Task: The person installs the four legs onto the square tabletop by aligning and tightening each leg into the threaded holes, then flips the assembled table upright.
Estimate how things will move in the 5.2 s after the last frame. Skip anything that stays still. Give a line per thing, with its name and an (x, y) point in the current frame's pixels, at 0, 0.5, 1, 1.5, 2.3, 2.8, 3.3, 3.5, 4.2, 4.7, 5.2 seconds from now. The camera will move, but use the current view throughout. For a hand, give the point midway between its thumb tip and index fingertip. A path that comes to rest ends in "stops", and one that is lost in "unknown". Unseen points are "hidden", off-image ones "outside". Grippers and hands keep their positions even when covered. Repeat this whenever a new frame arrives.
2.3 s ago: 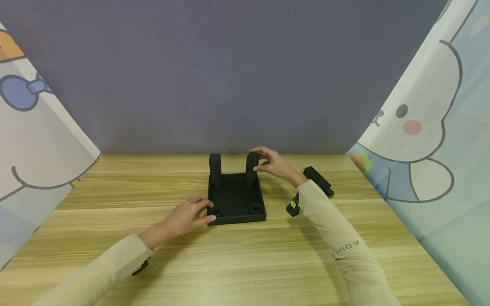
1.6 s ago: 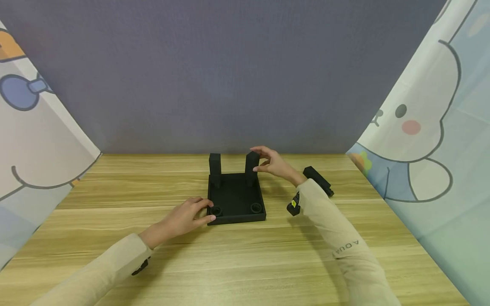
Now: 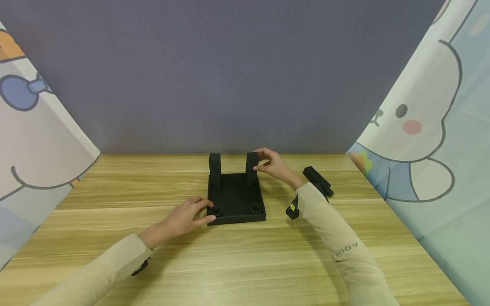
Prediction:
left hand: (211, 216) (211, 216) (211, 216) (211, 216) (211, 216) (211, 216) (210, 207) (210, 200) (208, 171) (208, 159) (212, 157)
right hand: (252, 161) (253, 161) (252, 160) (253, 161) (253, 161) (256, 160) (266, 159) (271, 160) (295, 168) (307, 175) (316, 180)

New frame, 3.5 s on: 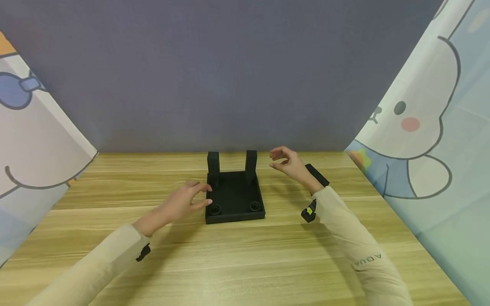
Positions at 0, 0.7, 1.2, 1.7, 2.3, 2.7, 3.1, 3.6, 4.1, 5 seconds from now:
left hand: (208, 199) (207, 170) (206, 158) (210, 155) stops
right hand: (270, 159) (294, 166) (306, 173) (315, 178) (317, 184) (316, 185) stops

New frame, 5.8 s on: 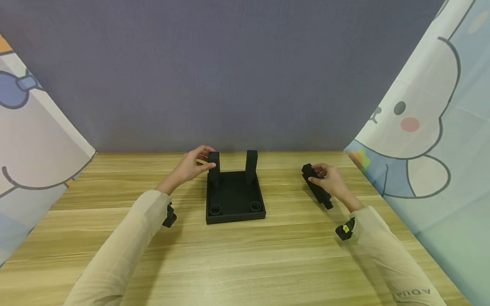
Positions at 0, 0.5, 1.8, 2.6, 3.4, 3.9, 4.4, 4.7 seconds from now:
black square table leg: (317, 187) (311, 179) (287, 175) (268, 173) (240, 181) (227, 184) (218, 191) (216, 193)
right hand: (314, 174) (310, 164) (288, 163) (269, 162) (238, 172) (224, 176) (214, 182) (213, 185)

